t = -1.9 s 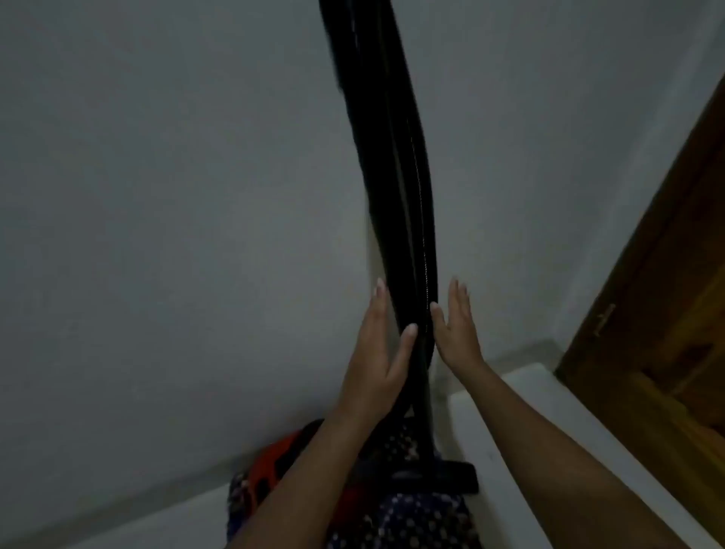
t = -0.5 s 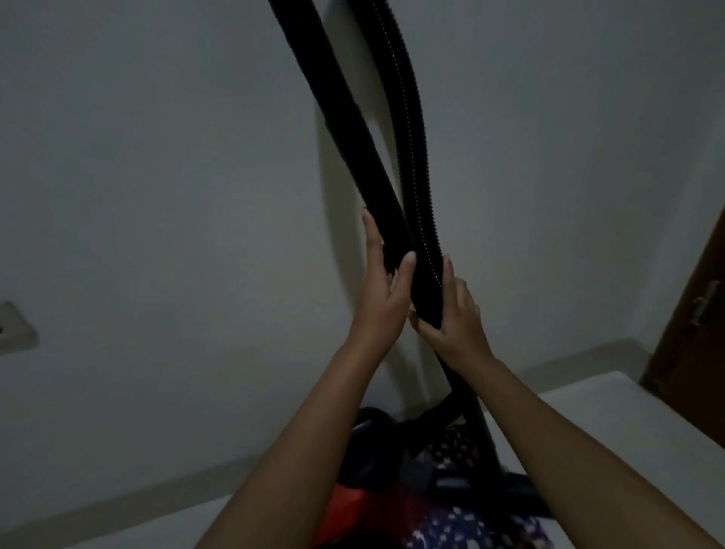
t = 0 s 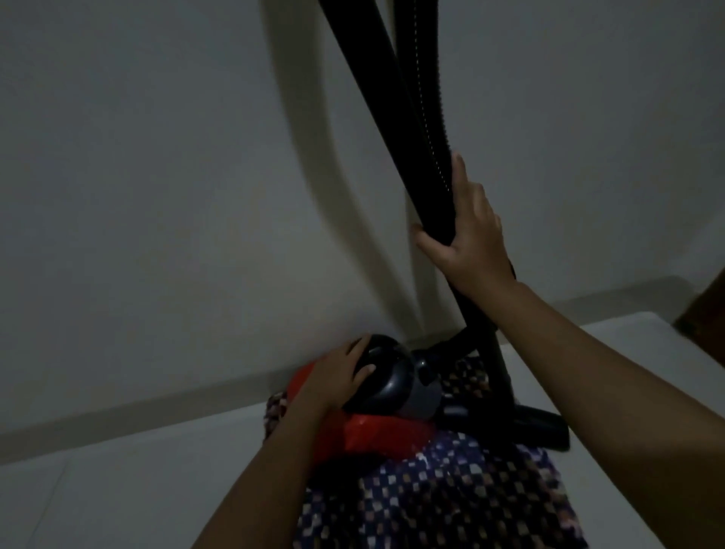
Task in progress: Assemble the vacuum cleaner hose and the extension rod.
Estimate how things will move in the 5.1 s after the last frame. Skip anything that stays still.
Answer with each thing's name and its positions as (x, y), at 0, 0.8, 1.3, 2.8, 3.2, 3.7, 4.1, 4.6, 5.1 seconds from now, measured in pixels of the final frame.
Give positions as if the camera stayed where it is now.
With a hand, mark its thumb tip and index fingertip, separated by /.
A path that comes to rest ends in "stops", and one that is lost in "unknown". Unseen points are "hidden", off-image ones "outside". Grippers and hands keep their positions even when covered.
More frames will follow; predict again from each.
black vacuum wand with hose and floor nozzle: (439, 221) (380, 54) hidden outside outside outside outside outside outside
red and black vacuum cleaner body: (365, 408) outside hidden outside outside outside stops
left hand: (372, 363)/(364, 333) (408, 487)/(434, 407) unknown
right hand: (413, 225)/(455, 150) (450, 213)/(466, 89) unknown

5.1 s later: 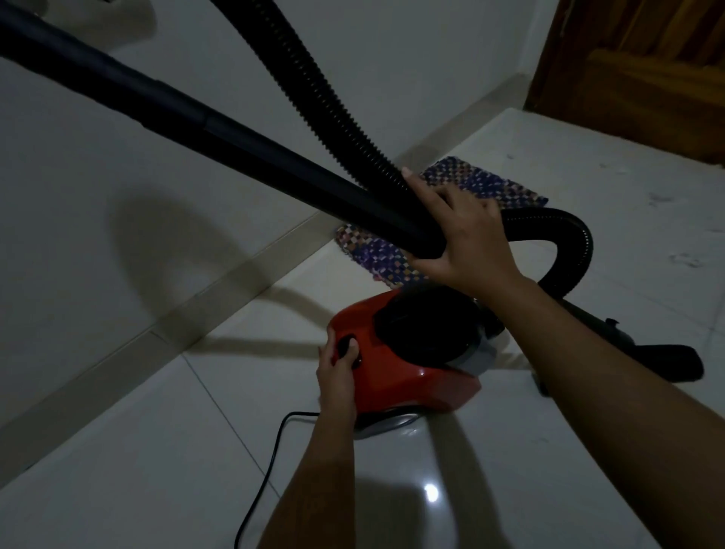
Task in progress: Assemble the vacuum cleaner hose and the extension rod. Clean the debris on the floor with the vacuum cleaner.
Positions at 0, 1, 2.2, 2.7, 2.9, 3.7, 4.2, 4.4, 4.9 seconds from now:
black vacuum wand with hose and floor nozzle: (397, 226) (403, 199) (499, 325) (663, 407) (670, 436) outside outside outside (606, 409)
red and black vacuum cleaner body: (408, 357) (408, 357) (408, 357) (408, 357) (408, 357) (358, 353) (313, 395) (304, 393) (304, 393)
left hand: (357, 338)/(334, 326) (421, 170)/(394, 109) (521, 326)/(485, 300) (714, 450)/(620, 419) outside/(642, 458) outside outside outside (679, 468)/(653, 460)
right hand: (406, 246)/(412, 170) (419, 230)/(423, 152) (545, 313)/(542, 276) (618, 380)/(655, 376) (625, 403)/(663, 395) (507, 524)/(547, 500) outside/(531, 538) (530, 524)/(537, 501) (568, 375)/(564, 369)

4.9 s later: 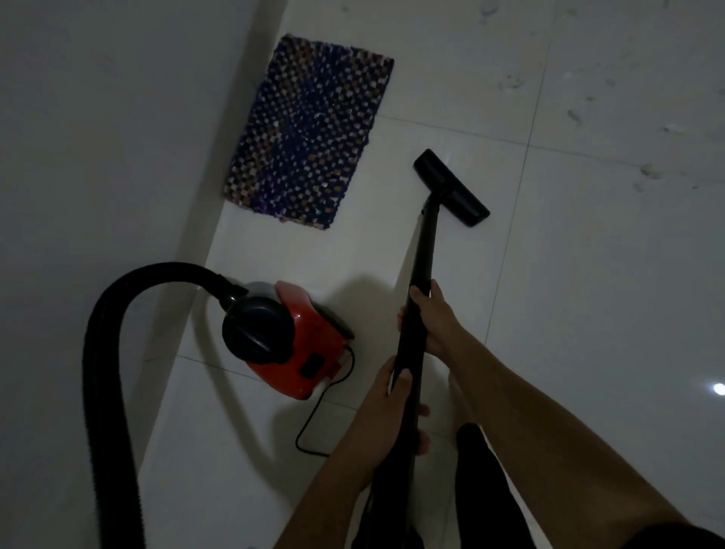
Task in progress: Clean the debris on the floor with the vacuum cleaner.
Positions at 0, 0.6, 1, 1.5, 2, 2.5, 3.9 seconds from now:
black vacuum wand with hose and floor nozzle: (415, 323) (467, 197) (455, 108) (408, 49) (390, 4) (439, 4) outside
left hand: (415, 368)/(419, 354) (478, 232)/(469, 226) (461, 125)/(457, 134) (425, 50)/(417, 67) outside/(397, 13) (451, 5)/(442, 22) outside
right hand: (407, 293)/(407, 287) (453, 189)/(450, 181) (443, 109)/(441, 104) (390, 48)/(390, 44) (371, 3)/(371, 1) (422, 9)/(423, 3) outside

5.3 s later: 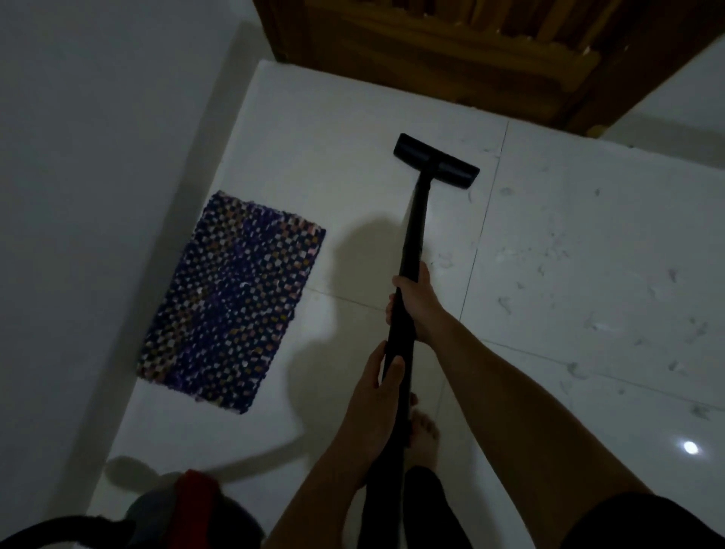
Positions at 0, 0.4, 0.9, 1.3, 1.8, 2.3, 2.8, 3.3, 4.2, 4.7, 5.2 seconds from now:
black vacuum wand with hose and floor nozzle: (402, 317) (440, 253) (460, 270) (457, 326) (401, 468) outside outside outside (551, 324) (640, 285) (682, 364)
red and black vacuum cleaner body: (190, 518) (190, 518) (190, 518) (190, 518) (190, 518) (190, 518) (190, 518) (190, 518) (190, 518) (376, 464) outside
left hand: (403, 356)/(396, 338) (446, 271)/(446, 262) (465, 294)/(459, 280) (459, 363)/(456, 340) outside/(404, 524) outside outside outside (566, 364)/(560, 349) (683, 314)/(684, 306) outside
right hand: (392, 285)/(401, 262) (428, 224)/(442, 201) (451, 239)/(462, 220) (446, 290)/(457, 264) (395, 411)/(412, 377) (409, 512)/(426, 467) outside/(453, 548) (460, 519)/(477, 471) (527, 300)/(547, 268) (601, 263)/(613, 229) (642, 327)/(649, 291)

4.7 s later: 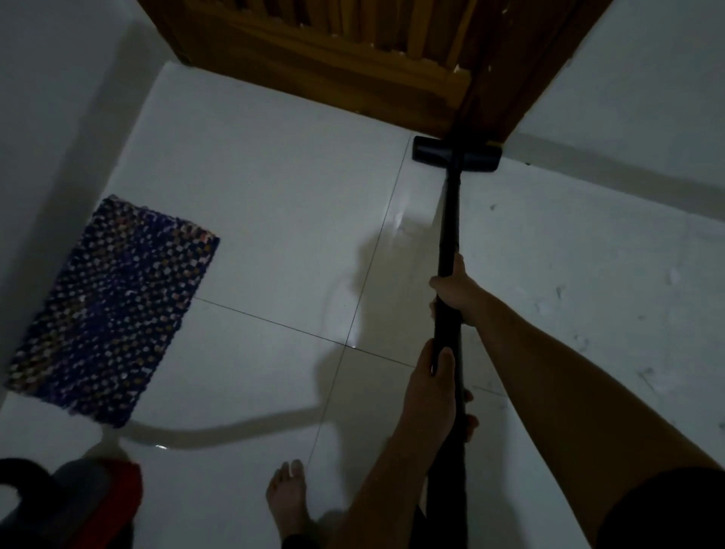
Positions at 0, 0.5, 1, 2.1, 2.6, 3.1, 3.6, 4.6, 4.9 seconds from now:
black vacuum wand with hose and floor nozzle: (447, 311) (469, 395) (406, 537) outside outside outside outside outside outside
red and black vacuum cleaner body: (79, 509) outside (110, 459) stops
left hand: (450, 346)/(459, 336) (475, 445)/(482, 429) outside outside outside outside outside outside outside
right hand: (432, 286)/(452, 251) (456, 353)/(475, 315) (398, 473)/(424, 423) outside outside outside outside/(342, 523) outside outside

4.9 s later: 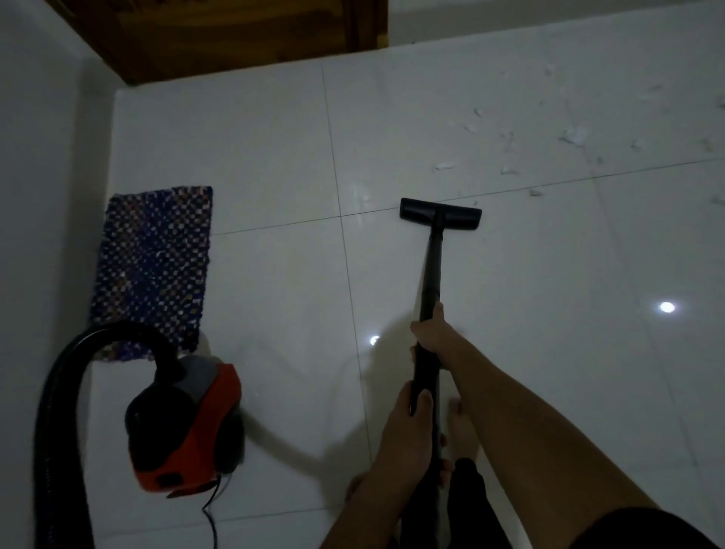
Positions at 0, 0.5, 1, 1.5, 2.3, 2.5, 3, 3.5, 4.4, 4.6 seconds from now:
black vacuum wand with hose and floor nozzle: (427, 353) (488, 252) (506, 143) (551, 72) (561, 45) (539, 56) (500, 96) (464, 166) (485, 276) (492, 317)
left hand: (431, 384)/(438, 377) (504, 255)/(504, 259) (515, 131)/(517, 131) (568, 54)/(571, 66) (576, 21)/(572, 37) (551, 35)/(550, 50) (512, 76)/(515, 86) (477, 158)/(480, 167) (499, 286)/(513, 278) (504, 336)/(505, 334)
right hand: (413, 328)/(438, 298) (467, 236)/(489, 213) (489, 141)/(510, 125) (534, 73)/(552, 60) (544, 44)/(560, 35) (524, 51)/(538, 40) (483, 92)/(496, 76) (448, 158)/(462, 138) (463, 262)/(482, 233) (471, 296)/(496, 269)

